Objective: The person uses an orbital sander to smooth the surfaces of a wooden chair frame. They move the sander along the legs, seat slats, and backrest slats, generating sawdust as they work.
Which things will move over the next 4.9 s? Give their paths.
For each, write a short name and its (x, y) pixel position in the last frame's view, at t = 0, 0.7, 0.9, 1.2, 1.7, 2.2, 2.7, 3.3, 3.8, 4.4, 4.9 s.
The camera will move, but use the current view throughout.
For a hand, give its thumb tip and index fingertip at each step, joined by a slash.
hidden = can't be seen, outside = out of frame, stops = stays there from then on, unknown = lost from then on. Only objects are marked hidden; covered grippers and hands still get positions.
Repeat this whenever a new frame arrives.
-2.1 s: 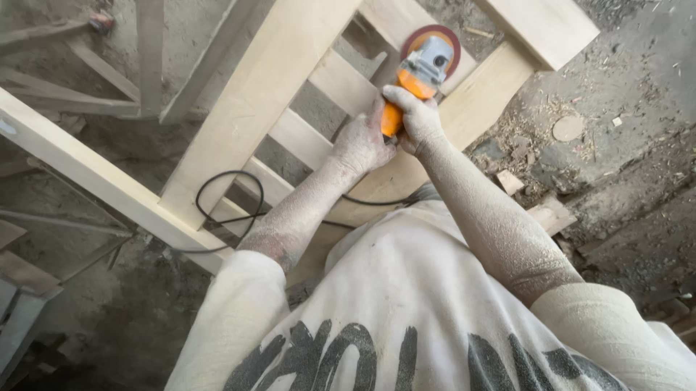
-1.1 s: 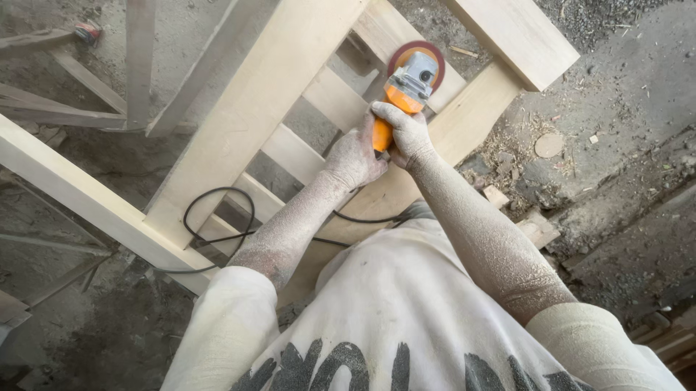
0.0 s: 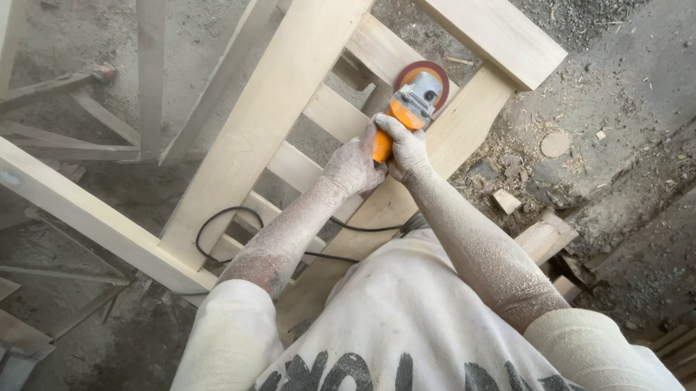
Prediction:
orange and gray disc sander: (409, 110) (379, 61) (371, 55) (360, 77) (396, 104) (363, 96) (381, 93) (412, 102) (420, 93) (422, 95) (402, 125)
left hand: (382, 171)/(367, 115) (363, 133)/(341, 76) (357, 132)/(334, 72) (353, 148)/(324, 97) (378, 168)/(355, 116) (362, 159)/(331, 114) (373, 161)/(344, 109) (390, 167)/(369, 115) (398, 160)/(375, 110) (400, 165)/(376, 113) (386, 188)/(367, 137)
right hand: (382, 116)/(387, 108) (353, 74)/(360, 68) (344, 70)/(353, 62) (333, 93)/(339, 87) (366, 116)/(371, 107) (338, 109)/(344, 103) (355, 107)/(360, 100) (384, 113)/(387, 104) (390, 106)/(394, 97) (392, 108)/(396, 101) (379, 136)/(383, 127)

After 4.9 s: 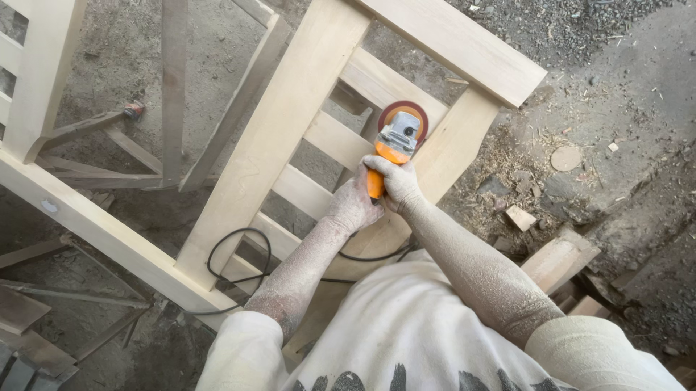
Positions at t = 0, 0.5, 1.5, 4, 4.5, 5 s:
orange and gray disc sander: (395, 147) (410, 132) (370, 100) (167, 290) (104, 261) (3, 230)
black power cord: (269, 250) (269, 250) (269, 250) outside outside outside
left hand: (383, 206)/(363, 159) (390, 193)/(372, 145) (364, 169)/(337, 120) outside outside unknown
right hand: (373, 158)/(378, 149) (384, 141)/(387, 134) (348, 115)/(353, 108) (161, 279)/(156, 282) (92, 247)/(87, 236) outside

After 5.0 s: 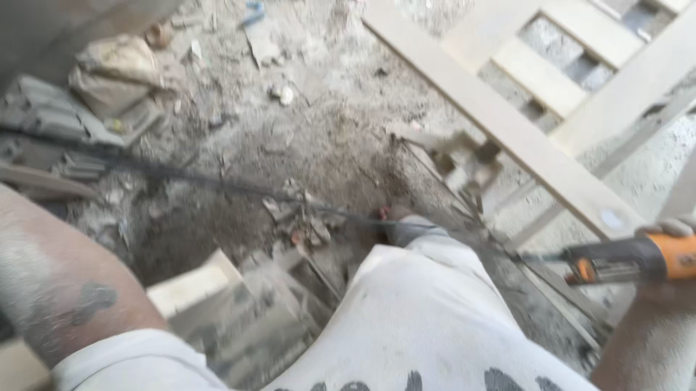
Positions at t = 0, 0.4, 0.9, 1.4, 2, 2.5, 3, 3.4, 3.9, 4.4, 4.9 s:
orange and gray disc sander: (661, 257) (526, 69) outside outside outside outside outside outside outside outside outside
black power cord: (313, 154) (255, 1) outside outside outside outside outside outside outside outside outside
right hand: outside/(693, 245) (554, 59)/(544, 47) outside outside outside outside outside outside outside outside outside

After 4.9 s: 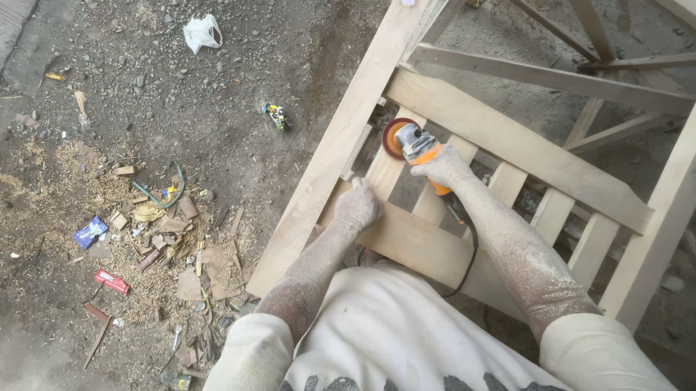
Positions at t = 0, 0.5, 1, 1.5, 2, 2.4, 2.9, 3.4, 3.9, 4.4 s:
orange and gray disc sander: (424, 153) (424, 160) (426, 150) (432, 154) (427, 157) (409, 183) (421, 152) (429, 149) (440, 145) (443, 145)
black power cord: (472, 261) (476, 260) (467, 255) (465, 255) (473, 265) (471, 283) (473, 266) (477, 256) (478, 256) (488, 260)
left hand: (380, 200)/(363, 188) (358, 204)/(355, 190) (296, 198)/(291, 200) (294, 197)/(288, 198) (298, 199)/(292, 198) stops
right hand: (413, 174)/(424, 164) (412, 179)/(422, 170) (413, 170)/(425, 157) (418, 172)/(426, 160) (417, 177)/(425, 168) (407, 199)/(411, 190) (411, 174)/(420, 167) (419, 170)/(428, 162) (427, 169)/(440, 160) (433, 167)/(442, 153)

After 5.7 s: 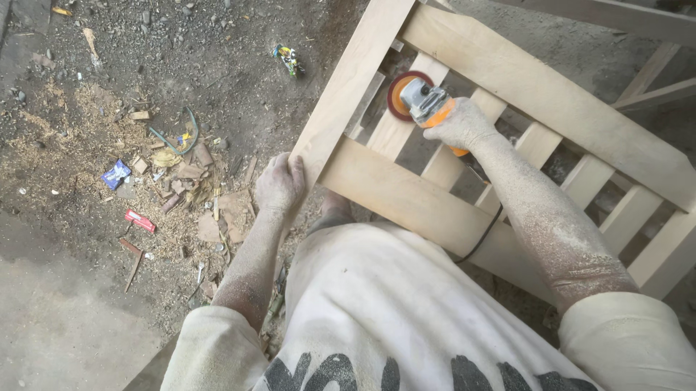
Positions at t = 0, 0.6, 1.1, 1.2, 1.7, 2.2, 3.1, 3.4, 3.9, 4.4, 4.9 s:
orange and gray disc sander: (436, 111) (434, 117) (440, 108) (424, 129) (426, 132) (406, 140) (423, 148) (493, 173) (484, 154) (462, 173) (493, 172)
black power cord: (486, 234) (482, 242) (474, 221) (471, 223) (482, 239) (475, 252) (491, 257) (543, 273) (540, 265) (536, 282) (547, 271)
left hand: (295, 157)/(290, 156) (294, 160)/(289, 152) (284, 153)/(283, 143) (285, 155)/(284, 146) (289, 163)/(288, 154) (291, 163)/(290, 158) (299, 158)/(290, 146) (308, 150)/(292, 141) stops
right hand: (425, 136)/(437, 123) (423, 142)/(435, 132) (421, 132)/(435, 118) (412, 150)/(425, 134) (415, 153)/(425, 140) (402, 163)/(414, 151) (422, 169)/(430, 156) (481, 193)/(490, 182) (479, 174)/(485, 162) (459, 194)/(469, 181) (485, 194)/(497, 181)

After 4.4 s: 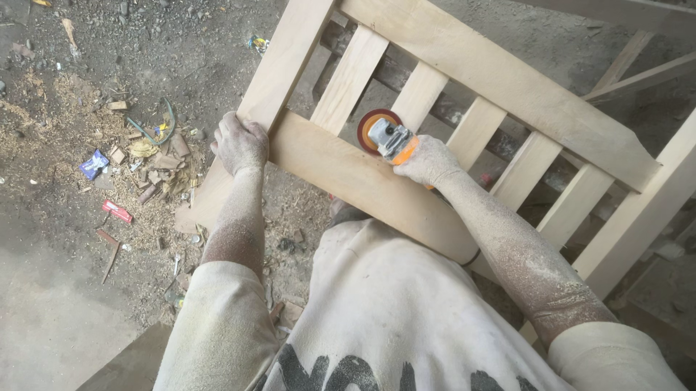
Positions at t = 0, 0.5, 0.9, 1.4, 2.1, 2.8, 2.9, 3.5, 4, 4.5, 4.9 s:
orange and gray disc sander: (402, 149) (436, 149) (421, 165) (450, 112) (443, 113) (446, 118) (445, 105) (423, 154) (413, 155) (480, 184) (476, 169)
black power cord: (473, 257) (487, 248) (480, 266) (490, 245) (490, 243) (490, 245) (488, 239) (489, 260) (481, 268) (513, 283) (511, 281)
right hand: (399, 169)/(411, 157) (427, 171)/(441, 158) (418, 179)/(429, 167) (440, 137)/(453, 122) (435, 139)/(448, 128) (437, 141)/(449, 128) (435, 132)/(447, 115) (420, 171)/(429, 159) (409, 174)/(424, 164) (467, 200)/(481, 189) (464, 192)/(478, 181)

